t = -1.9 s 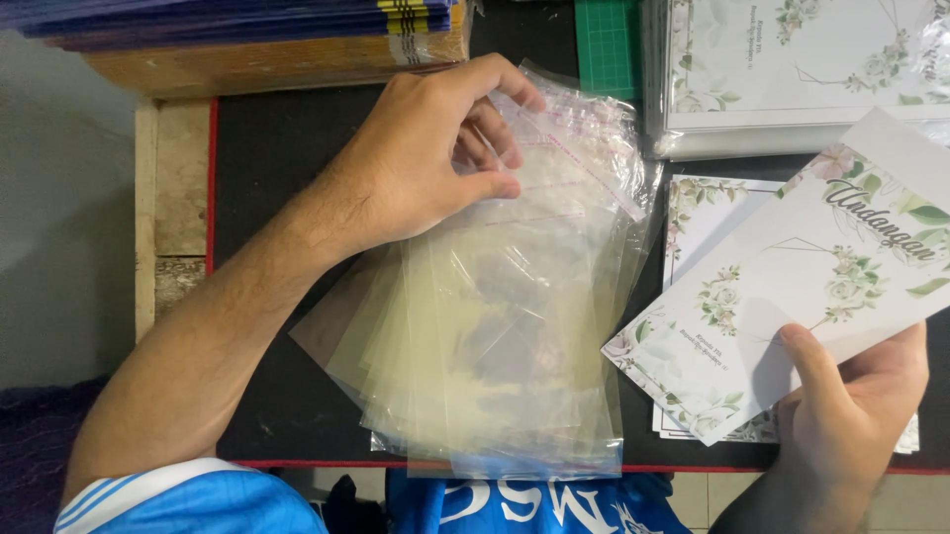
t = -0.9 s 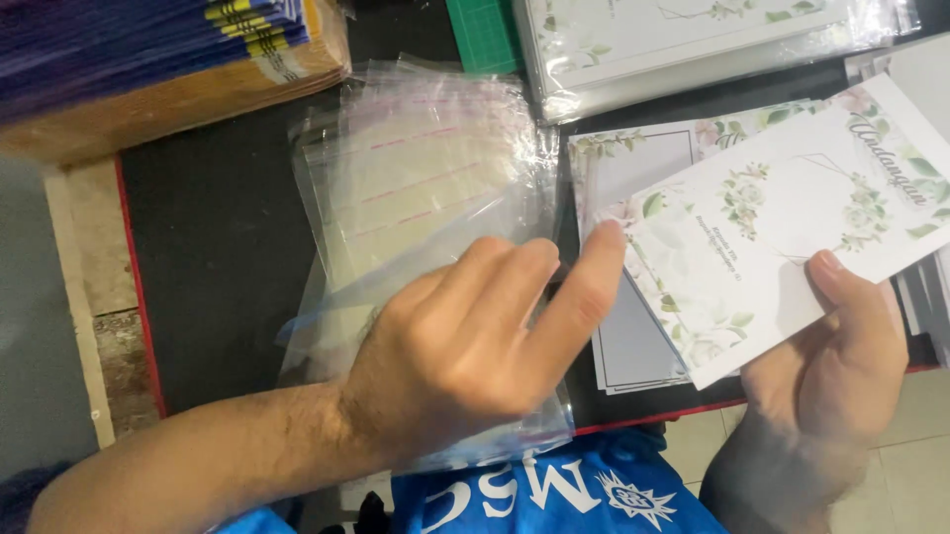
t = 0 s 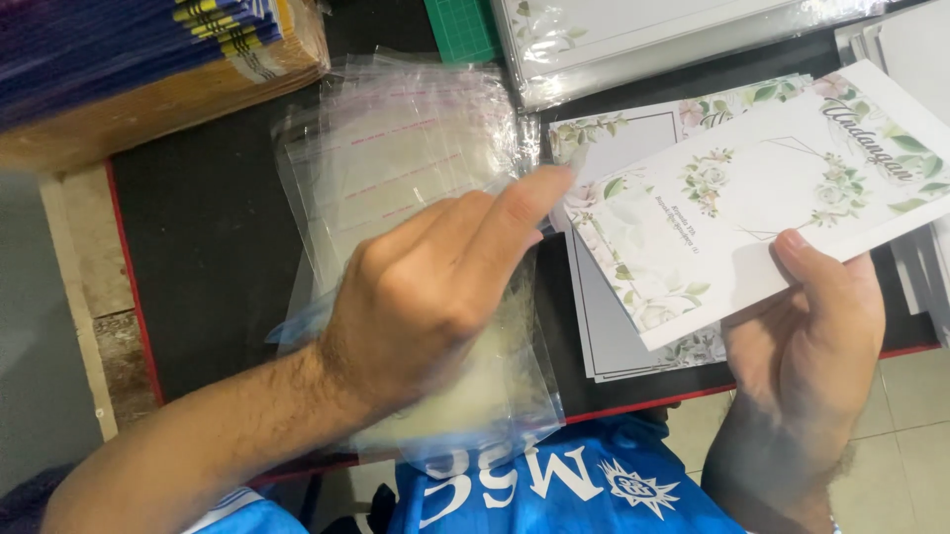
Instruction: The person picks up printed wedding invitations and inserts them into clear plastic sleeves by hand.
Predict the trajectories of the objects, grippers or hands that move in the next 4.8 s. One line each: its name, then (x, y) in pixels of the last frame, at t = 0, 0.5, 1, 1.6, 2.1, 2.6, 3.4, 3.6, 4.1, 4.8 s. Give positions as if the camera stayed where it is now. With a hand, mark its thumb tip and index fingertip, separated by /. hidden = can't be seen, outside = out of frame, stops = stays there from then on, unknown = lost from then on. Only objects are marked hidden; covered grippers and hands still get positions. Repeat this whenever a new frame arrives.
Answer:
folded floral invitation with white insert: (764, 200) (755, 188) (755, 188) (772, 182) (754, 173) (750, 175) (700, 196) (684, 205) (579, 243) (508, 278)
clear plastic sleeve: (445, 282) (454, 298) (460, 296) (473, 294) (483, 292) (518, 281) (498, 276) (490, 277) (516, 271) (490, 286)
left hand: (507, 204)/(556, 176) (611, 296)/(642, 288) (630, 341)/(650, 311) (645, 356)/(659, 330) (651, 358)/(666, 338) (582, 200)/(589, 129) (572, 210)/(589, 157) (565, 215)/(583, 159) (584, 218)/(603, 165) (597, 229)/(615, 181)
right hand: (786, 240)/(821, 147) (753, 231)/(790, 153) (744, 235)/(793, 146) (768, 238)/(830, 136) (740, 235)/(819, 139) (733, 238)/(840, 139) (784, 242)/(771, 191) (815, 233)/(818, 228) (694, 265)/(710, 255) (625, 296)/(632, 276)

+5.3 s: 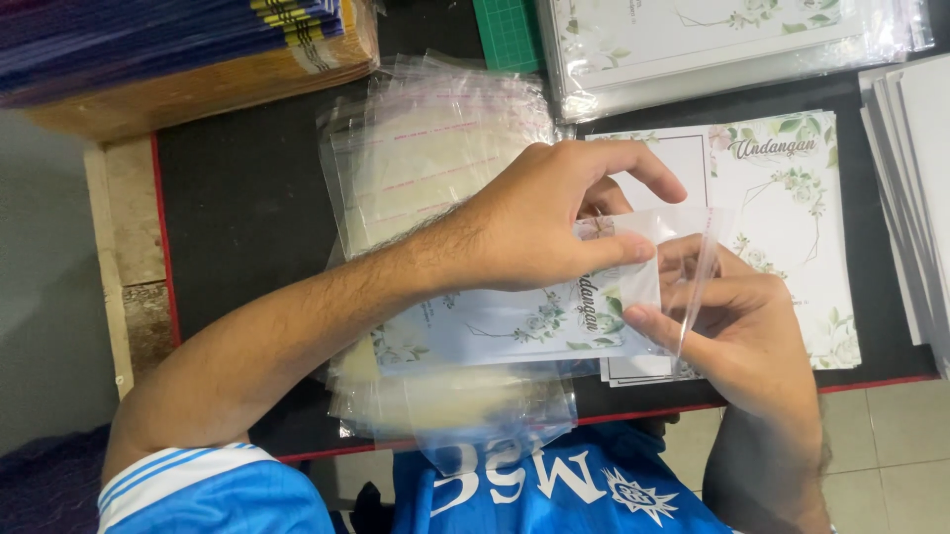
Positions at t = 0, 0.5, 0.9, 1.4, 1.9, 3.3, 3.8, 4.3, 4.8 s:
folded floral invitation with white insert: (517, 297) (523, 299) (531, 304) (523, 303) (534, 297) (597, 234) (703, 202) outside outside
clear plastic sleeve: (534, 297) (558, 299) (565, 304) (560, 303) (572, 297) (635, 227) (726, 196) outside outside
left hand: (649, 253)/(674, 210) (617, 259)/(655, 192) (629, 271)/(669, 219) (630, 278)/(671, 224) (606, 262)/(648, 231) (621, 189)/(644, 148) (606, 198)/(637, 143) outside outside
right hand: (630, 319)/(630, 315) (654, 315)/(639, 309) (641, 323)/(639, 324) (625, 318)/(619, 334) (636, 316)/(627, 313) (702, 320)/(733, 312) (793, 259)/(781, 260) (800, 60)/(790, 48) (773, 64)/(768, 8)

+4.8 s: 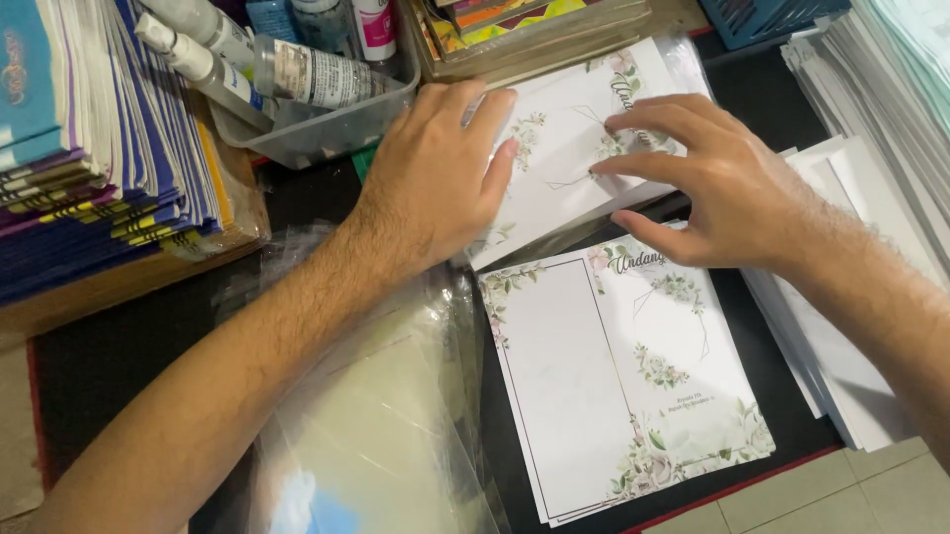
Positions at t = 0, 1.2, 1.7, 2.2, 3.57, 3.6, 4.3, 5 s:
left hand: (508, 148)/(503, 103) (536, 226)/(542, 143) (497, 211)/(519, 136) (504, 226)/(520, 141) (579, 424)/(589, 339) (577, 424)/(587, 340) (580, 424)/(599, 333) (589, 430)/(615, 338)
right hand: (615, 213)/(598, 171) (567, 216)/(551, 119) (572, 183)/(556, 121) (568, 187)/(557, 119) (576, 422)/(567, 319) (572, 424)/(565, 322) (618, 448)/(620, 349) (713, 500)/(723, 432)

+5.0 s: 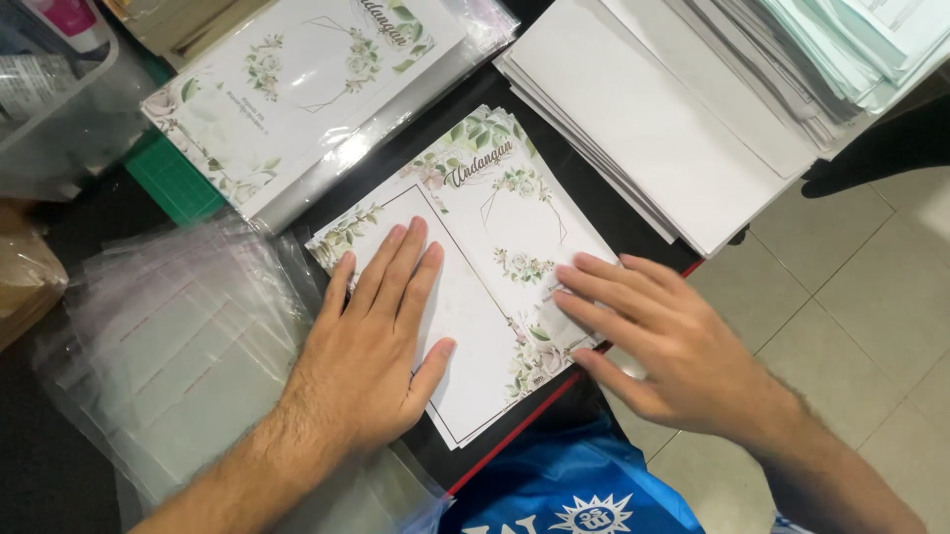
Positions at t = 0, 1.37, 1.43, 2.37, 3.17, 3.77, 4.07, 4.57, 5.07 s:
floral invitation card: (468, 274) (465, 334) (449, 329) (306, 301) (278, 324) (324, 309) (340, 323) (381, 353) (367, 352)
plain white envelope: (646, 126) (675, 118) hidden hidden (377, 279) (364, 305) (356, 319) (390, 337) (377, 335)
left hand: (449, 343)/(435, 246) (448, 449)/(457, 426) (372, 462)/(395, 427) (277, 409)/(287, 387) (300, 472)/(257, 399) (291, 416)/(285, 374) (267, 433)/(229, 336) (279, 430)/(263, 354) (277, 416)/(252, 361)
right hand: (573, 361)/(559, 294) (796, 227)/(774, 192) unknown

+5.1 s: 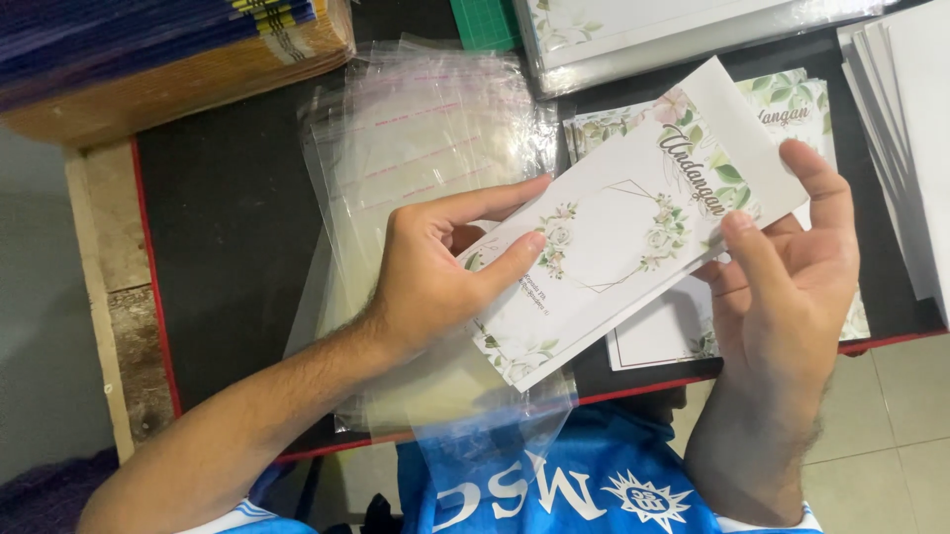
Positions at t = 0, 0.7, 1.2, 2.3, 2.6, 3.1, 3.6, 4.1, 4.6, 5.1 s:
floral invitation card: (616, 234) (619, 213) (617, 215) (708, 212) (731, 223) (732, 219) (735, 221) (731, 213) (670, 198) (658, 197)
plain white envelope: (635, 224) (638, 205) (636, 208) hidden hidden hidden hidden hidden (685, 188) (672, 185)
clear plastic sleeve: hidden hidden hidden (438, 257) (438, 257) (430, 254) (420, 248) (404, 256) (471, 306) (489, 307)
left hand: (539, 243)/(543, 184) (521, 216)/(516, 191) (526, 224)/(514, 203) (481, 220)/(440, 164) (386, 207)/(310, 143) (376, 237)/(342, 152) (412, 198)/(356, 112) (397, 188)/(390, 108) (524, 306)/(558, 207) (561, 297)/(555, 172)
right hand: (739, 214)/(788, 153) (752, 215)/(837, 157) (750, 222)/(841, 159) (725, 248)/(768, 197) (766, 262)/(777, 262) (759, 304)/(774, 242) (776, 254)/(778, 251) (792, 257)/(776, 249) (682, 254)/(727, 163) (624, 264)/(718, 153)

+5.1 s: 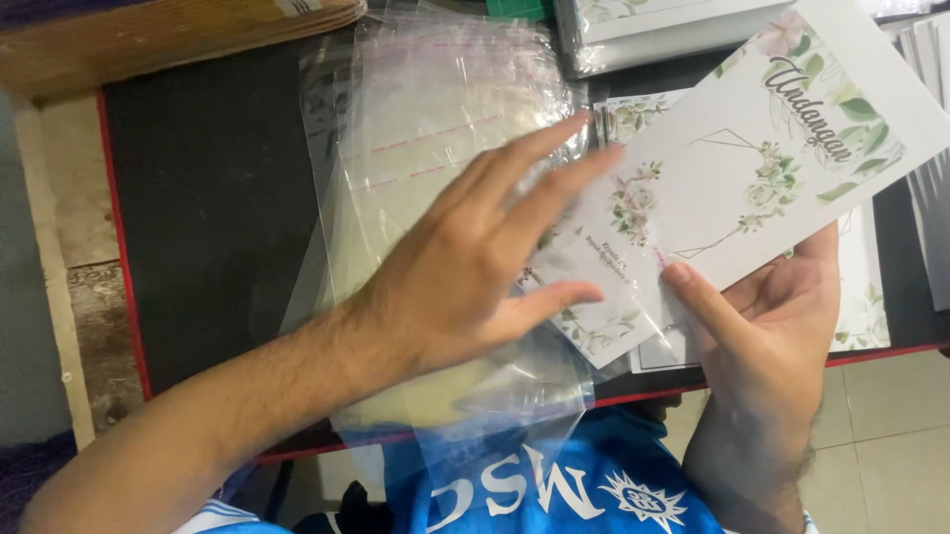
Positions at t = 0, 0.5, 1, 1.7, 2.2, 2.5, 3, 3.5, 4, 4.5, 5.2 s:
floral invitation card: (712, 193) (761, 185) (847, 199) (880, 212) (885, 232) (830, 211) (801, 198) (783, 190) (794, 196) (768, 195) (730, 197)
plain white envelope: (730, 181) (780, 178) hidden hidden hidden hidden hidden hidden hidden (787, 195) (749, 193)
clear plastic sleeve: (512, 304) (513, 302) (494, 289) (567, 192) (564, 270) (543, 268) (514, 268) (512, 260) (507, 258) (504, 258) (507, 275)
left hand: (592, 297)/(609, 158) (547, 217)/(538, 194) (539, 218)/(526, 165) (599, 166)/(593, 147) (643, 261)/(661, 276) (634, 270)/(657, 262) (655, 313)/(673, 282) (652, 340)/(679, 299) (656, 322)/(675, 289) (653, 333)/(682, 288) (575, 200)/(585, 158)
right hand: (671, 264)/(782, 148) (770, 229)/(868, 136) (892, 224)/(899, 175) (916, 238)/outside (923, 254)/outside (870, 230)/(920, 157) (813, 231)/(879, 160) (775, 235)/(841, 170) (792, 246)/(814, 196) (775, 244)/(815, 169) (743, 259)/(798, 181)

